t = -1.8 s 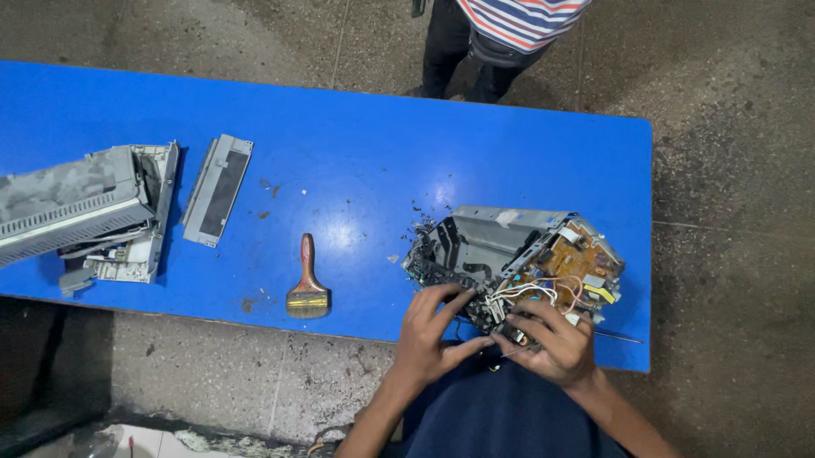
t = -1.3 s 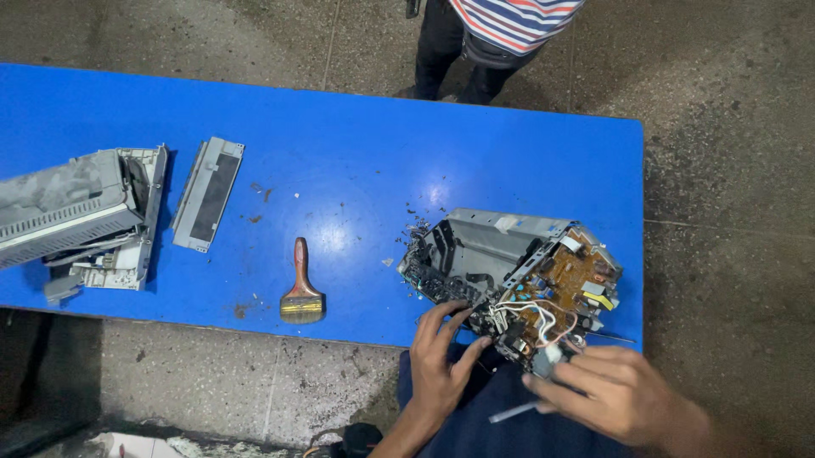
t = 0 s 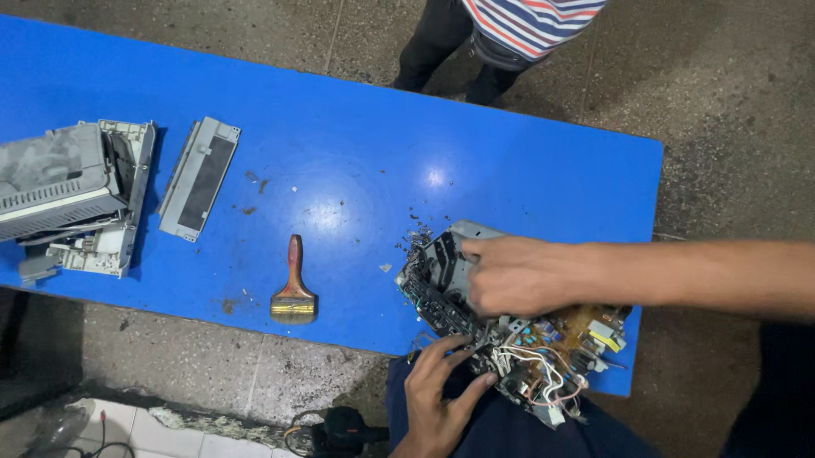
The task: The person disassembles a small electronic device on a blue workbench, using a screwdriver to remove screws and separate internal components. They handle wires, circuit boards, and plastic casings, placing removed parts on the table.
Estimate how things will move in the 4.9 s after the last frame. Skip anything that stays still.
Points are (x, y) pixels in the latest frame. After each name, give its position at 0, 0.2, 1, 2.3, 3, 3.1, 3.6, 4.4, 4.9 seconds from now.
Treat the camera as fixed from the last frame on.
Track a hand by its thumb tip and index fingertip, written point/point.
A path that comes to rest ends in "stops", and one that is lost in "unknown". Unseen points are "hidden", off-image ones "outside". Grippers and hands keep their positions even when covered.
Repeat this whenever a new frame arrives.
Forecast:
printer chassis with circuit board: (509, 318) (509, 320) (514, 316) (530, 300) (514, 289) (515, 287) (521, 286) (531, 291) (532, 290)
small purple-handled screwdriver: hidden hidden hidden hidden (614, 325) (598, 318) (601, 299) (592, 304) (590, 305)
left hand: (492, 377)/(470, 353) (488, 375)/(469, 349) (494, 371)/(466, 352) (521, 346)/(491, 302) (578, 292)/(521, 272) (576, 290)/(521, 273) (583, 293)/(532, 276) (577, 297)/(527, 278) (586, 303)/(537, 280)
right hand: (505, 309)/(509, 304) (498, 316)/(503, 309) (513, 403)/(532, 342) (564, 359)/(587, 330) (615, 338)/(623, 312) (596, 332)/(604, 305) (598, 317)/(600, 296) (586, 315)/(591, 302) (585, 310)/(595, 305)

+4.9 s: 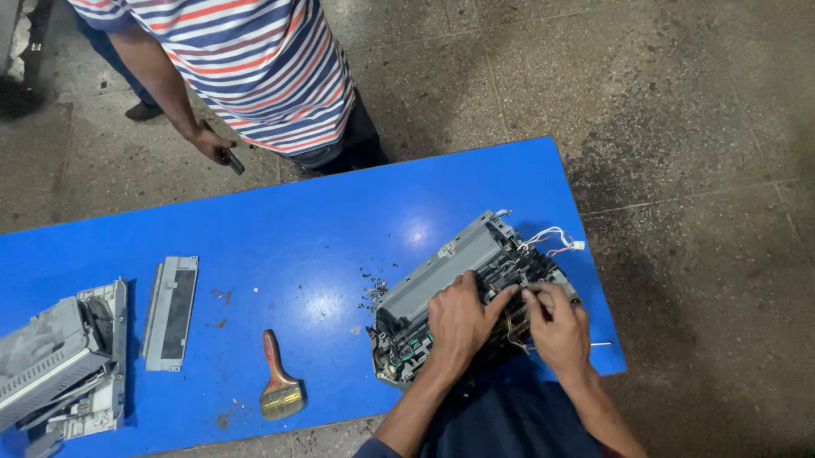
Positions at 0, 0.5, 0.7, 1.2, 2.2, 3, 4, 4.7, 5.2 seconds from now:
printer chassis with circuit board: (469, 295) (469, 300) (470, 302) (467, 302) (472, 303) (448, 313) (493, 293) (432, 271) (411, 269)
small purple-handled screwdriver: (528, 290) (532, 290) (534, 290) (562, 336) (579, 275) (535, 258) (600, 332) (540, 265) (529, 288)
small black plastic part: hidden hidden hidden hidden (529, 227) (288, 270) stops
left hand: (514, 289)/(473, 285) (520, 291)/(477, 289) (522, 292)/(481, 291) (524, 296)/(482, 291) (516, 303)/(474, 287) (482, 353)/(432, 332) (482, 351)/(449, 305) (490, 319)/(447, 300) (473, 306)/(443, 288)
right hand: (526, 296)/(533, 288) (530, 302)/(533, 288) (537, 307)/(536, 290) (546, 307)/(540, 296) (565, 270)/(574, 267) (513, 270)/(505, 256) (566, 319)/(583, 285) (525, 273)/(508, 242) (516, 298)/(517, 273)

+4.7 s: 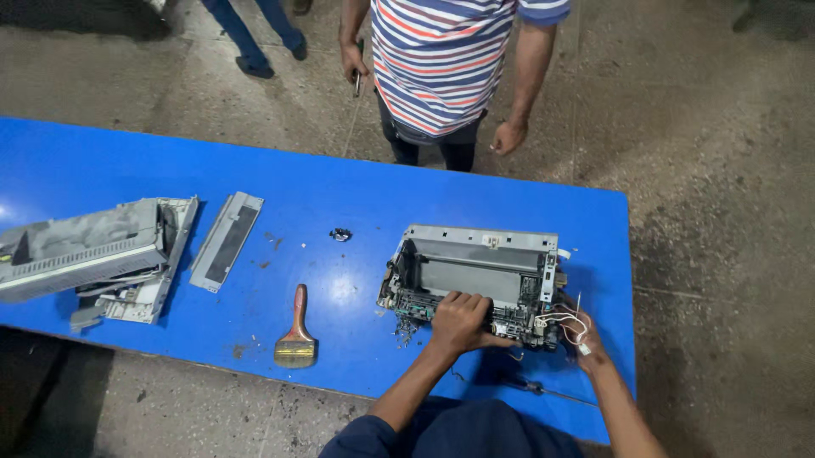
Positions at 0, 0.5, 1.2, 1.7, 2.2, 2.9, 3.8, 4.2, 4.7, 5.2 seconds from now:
printer chassis with circuit board: (471, 282) (451, 275) stops
long black-handled screwdriver: (541, 389) (541, 389) (611, 368) (603, 356) (602, 334) (589, 327) (589, 327) (589, 327) (585, 327) (591, 312)
small purple-handled screwdriver: (578, 312) (559, 331) (553, 342) stops
left hand: (515, 344)/(480, 313) (498, 329)/(476, 301) (511, 347)/(504, 291) (535, 342)/(514, 283) (530, 333)/(512, 279) (527, 333)/(515, 278) (525, 334)/(515, 279) (524, 332)/(513, 281) (525, 335)/(515, 282) (531, 330)/(523, 292)
right hand: (560, 315)/(552, 281) (541, 337)/(550, 313) (588, 362)/(616, 331) (580, 340)/(585, 322) (571, 336)/(597, 314) (558, 346)/(586, 330) (564, 347)/(597, 334) (563, 348)/(593, 336) (561, 348)/(585, 332) (562, 317)/(579, 308)

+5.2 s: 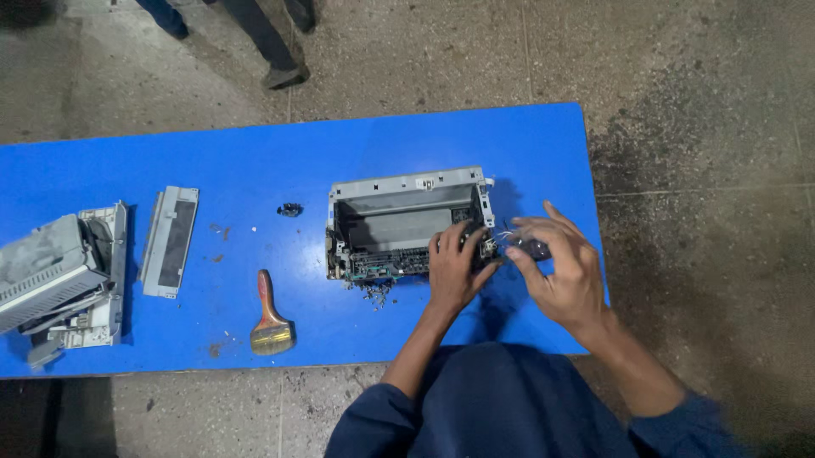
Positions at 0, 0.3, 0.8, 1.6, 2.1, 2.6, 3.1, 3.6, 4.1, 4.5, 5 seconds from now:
long black-handled screwdriver: (520, 249) (518, 252) (507, 237) (522, 267) (512, 252) (518, 253) (519, 262) (511, 259) (514, 250) (507, 251) (525, 259)
left hand: (496, 266)/(481, 230) (501, 269)/(496, 258) (497, 266)/(494, 252) (498, 271)/(495, 259) (492, 271)/(494, 261) (491, 268)/(492, 259) (499, 265)/(497, 255) (490, 264)/(500, 246) (494, 266)/(503, 246) (498, 263)/(498, 248) (508, 264)/(508, 250)
right hand: (514, 251)/(530, 239) (543, 237)/(526, 236) (519, 225)/(505, 230) (541, 268)/(533, 275) (539, 216)/(509, 255) (542, 245)/(511, 246) (533, 230)/(521, 256) (533, 222)/(518, 241) (550, 207)/(529, 224) (544, 218)/(500, 238) (547, 220)/(527, 252)

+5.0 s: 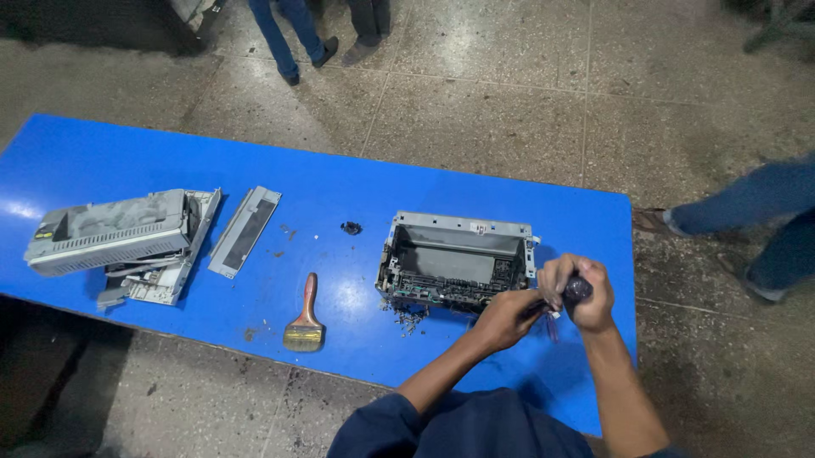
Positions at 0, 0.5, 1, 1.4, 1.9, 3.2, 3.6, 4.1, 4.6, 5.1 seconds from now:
long black-handled screwdriver: (563, 295) (559, 286) (562, 285) (560, 291) (549, 291) (567, 279) (564, 280) (550, 275) (624, 307) (638, 330)
left hand: (543, 313)/(546, 299) (551, 310)/(540, 294) (548, 309)/(535, 297) (548, 311)/(552, 297) (549, 310)/(540, 296) (546, 311)/(545, 301) (548, 308)/(541, 287) (547, 307)/(525, 287) (492, 331)/(509, 344) (501, 363)/(508, 357)
right hand: (589, 263)/(566, 291) (596, 262)/(555, 284) (596, 265)/(556, 274) (590, 264)/(563, 282) (576, 269)/(557, 282) (552, 285)/(557, 267) (546, 282)/(554, 268) (539, 280)/(545, 259) (680, 314)/(670, 290) (708, 319)/(699, 311)

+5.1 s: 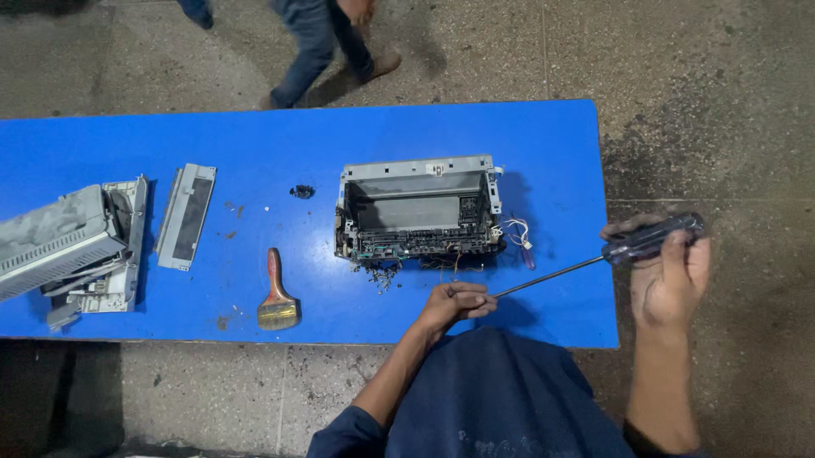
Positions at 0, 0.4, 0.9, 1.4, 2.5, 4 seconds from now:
printer chassis with circuit board: (419, 211) (419, 211) (422, 214) (423, 218) (463, 194) (452, 223)
long black-handled screwdriver: (605, 257) (568, 296) (523, 284) stops
left hand: (476, 298)/(483, 290) (418, 304)/(414, 302) (434, 272)/(443, 225) (436, 261)/(441, 235) (470, 239)/(476, 214) (462, 270)/(471, 244)
right hand: (674, 228)/(664, 220) (612, 268)/(606, 266) (554, 276)/(567, 268) (563, 279)/(572, 271) (524, 165)/(528, 137) (520, 180)/(529, 159)

